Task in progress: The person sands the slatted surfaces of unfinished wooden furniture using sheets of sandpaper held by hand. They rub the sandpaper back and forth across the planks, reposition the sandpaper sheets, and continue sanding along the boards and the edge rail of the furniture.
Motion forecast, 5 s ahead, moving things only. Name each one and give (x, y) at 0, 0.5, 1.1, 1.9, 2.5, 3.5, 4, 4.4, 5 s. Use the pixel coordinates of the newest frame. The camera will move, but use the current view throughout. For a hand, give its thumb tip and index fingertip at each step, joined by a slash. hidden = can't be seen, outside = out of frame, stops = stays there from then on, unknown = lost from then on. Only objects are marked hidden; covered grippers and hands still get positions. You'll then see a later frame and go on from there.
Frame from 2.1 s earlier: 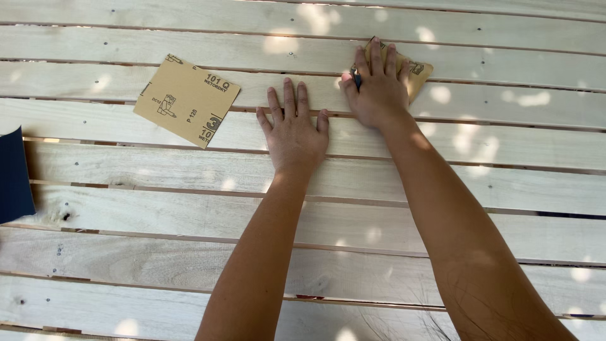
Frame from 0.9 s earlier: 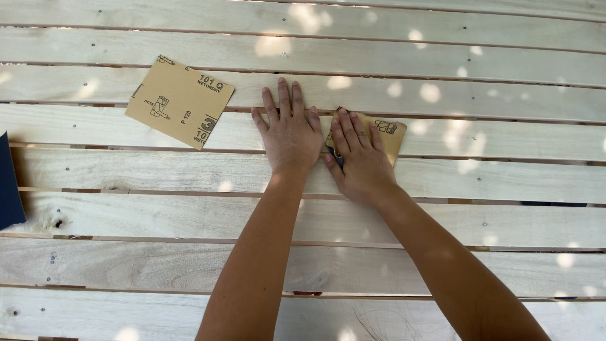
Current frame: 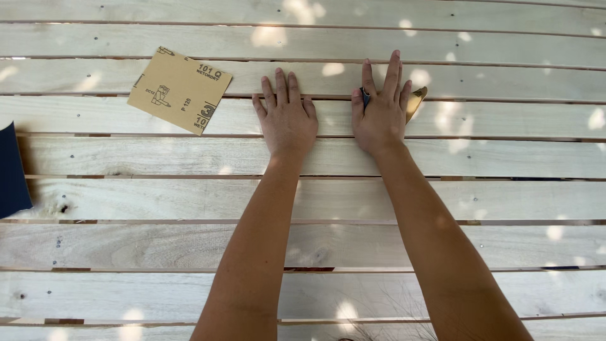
folded tan sandpaper sheet: (391, 102) (375, 115) (377, 120) (366, 101) (365, 119) (365, 123) (370, 115) (364, 72) (365, 89)
left hand: (306, 97)/(290, 74) (309, 99)/(291, 74) (319, 106)/(296, 81) (313, 104)/(296, 80) stops
right hand: (358, 90)/(370, 62) (331, 118)/(347, 88) (337, 141)/(342, 104) (321, 108)/(331, 78) (320, 130)/(330, 92) (322, 137)/(333, 100) (327, 127)/(339, 93) (320, 75)/(337, 45) (322, 94)/(337, 62)

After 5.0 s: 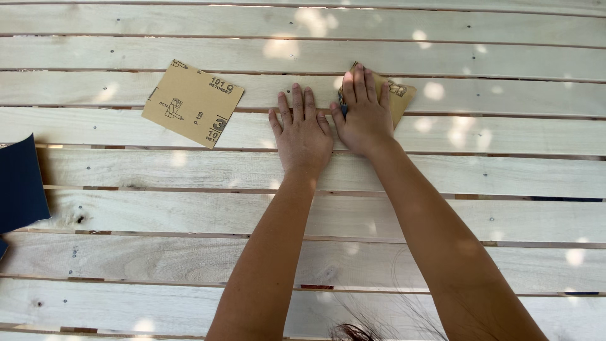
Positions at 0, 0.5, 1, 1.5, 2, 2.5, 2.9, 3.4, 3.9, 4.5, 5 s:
folded tan sandpaper sheet: (376, 98) (376, 76) (371, 75) (375, 110) (372, 137) (372, 126) (369, 67) (381, 73) (390, 111) (402, 117) (399, 136)
left hand: (320, 114)/(307, 90) (318, 111)/(306, 86) (317, 110)/(304, 86) (317, 112)/(303, 88) (317, 109)/(302, 86) (317, 110)/(303, 87) (319, 111)/(305, 88) (317, 112)/(303, 88) (333, 122)/(324, 95) (359, 121)/(347, 92) (335, 113)/(324, 90)
right hand: (332, 102)/(348, 70) (334, 82)/(352, 52) (325, 78)/(341, 49) (331, 117)/(345, 86) (329, 152)/(338, 117) (329, 138)/(342, 103) (325, 70)/(342, 40) (337, 75)/(353, 48) (350, 118)/(362, 87) (363, 127)/(370, 94) (357, 152)/(365, 118)

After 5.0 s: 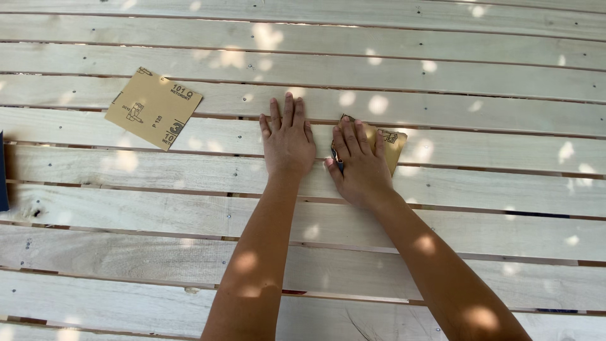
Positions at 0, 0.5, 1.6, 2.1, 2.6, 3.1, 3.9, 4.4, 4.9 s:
folded tan sandpaper sheet: (369, 146) (356, 123) (337, 110) (332, 82) (325, 98) (316, 135) (308, 81) (308, 108) (311, 141)
left hand: (307, 121)/(298, 99) (300, 114)/(289, 94) (298, 117)/(287, 97) (260, 128)/(244, 104) (259, 124)/(250, 99) (266, 123)/(258, 97) (261, 112)/(252, 95) (265, 115)/(257, 98) (265, 113)/(258, 99)
right hand: (328, 160)/(337, 127) (315, 141)/(325, 106) (301, 126)/(306, 88) (290, 91)/(305, 62) (284, 105)/(297, 75) (278, 146)/(287, 116) (266, 83)/(282, 55) (270, 119)/(281, 83) (275, 160)/(282, 122)

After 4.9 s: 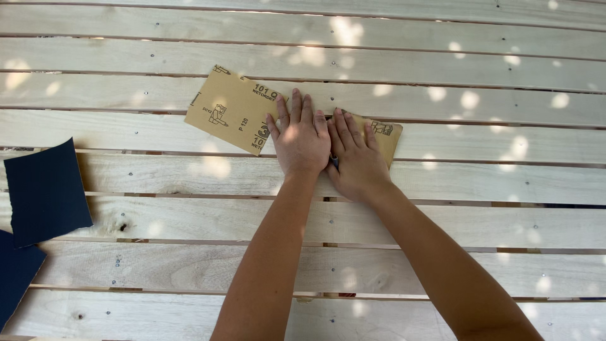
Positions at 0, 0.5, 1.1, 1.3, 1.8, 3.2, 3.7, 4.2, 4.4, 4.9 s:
folded tan sandpaper sheet: (365, 140) (367, 145) (367, 135) (367, 115) (370, 146) (365, 130) (369, 145) (362, 89) (372, 150) (362, 102)
right hand: (327, 161)/(332, 121) (325, 161)/(335, 122) (324, 153)/(336, 113) (325, 125)/(336, 88) (330, 168)/(339, 129) (326, 150)/(330, 113) (328, 161)/(336, 124) (319, 102)/(333, 67) (330, 170)/(340, 134) (321, 120)/(331, 80)

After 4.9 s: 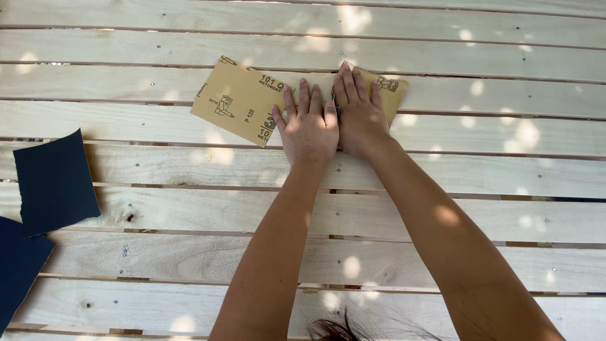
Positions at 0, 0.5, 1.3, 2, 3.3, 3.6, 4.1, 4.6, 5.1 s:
folded tan sandpaper sheet: (369, 95) (374, 57) (372, 105) (385, 124) (398, 116) (403, 93) (408, 136) (413, 89) (415, 46)
right hand: (327, 113)/(338, 72) (329, 65)/(345, 32) (332, 129)/(341, 85) (344, 141)/(353, 104) (357, 134)/(366, 98) (362, 105)/(372, 74) (367, 157)/(374, 123) (370, 102)/(382, 68) (374, 48)/(393, 19)

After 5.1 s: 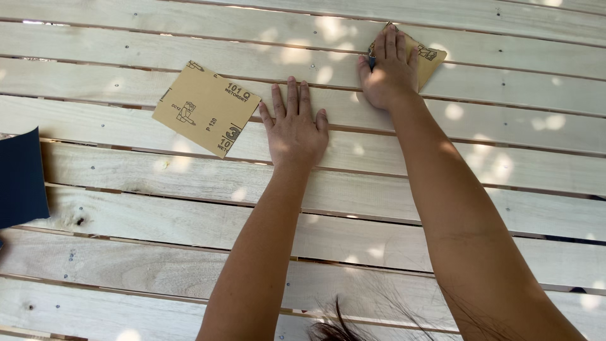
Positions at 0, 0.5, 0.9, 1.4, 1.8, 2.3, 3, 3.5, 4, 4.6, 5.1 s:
folded tan sandpaper sheet: (404, 59) (402, 97) (393, 138) (396, 67) (385, 106) (368, 154) (357, 155) (352, 104) (365, 56) (361, 82) (348, 140)
left hand: (321, 112)/(301, 82) (318, 114)/(300, 86) (316, 111)/(299, 81) (317, 114)/(303, 85) (315, 116)/(304, 87) (302, 115)/(299, 85) (303, 112)/(295, 83) (304, 114)/(297, 86) (309, 110)/(300, 85) (306, 103)/(297, 79) (303, 102)/(295, 78)
right hand: (362, 59)/(384, 29) (357, 104)/(372, 73) (348, 151)/(362, 114) (350, 65)/(370, 36) (343, 118)/(354, 85) (328, 174)/(333, 137) (313, 174)/(322, 136) (310, 116)/(324, 81) (320, 58)/(340, 26) (318, 89)/(334, 55) (305, 158)/(316, 121)

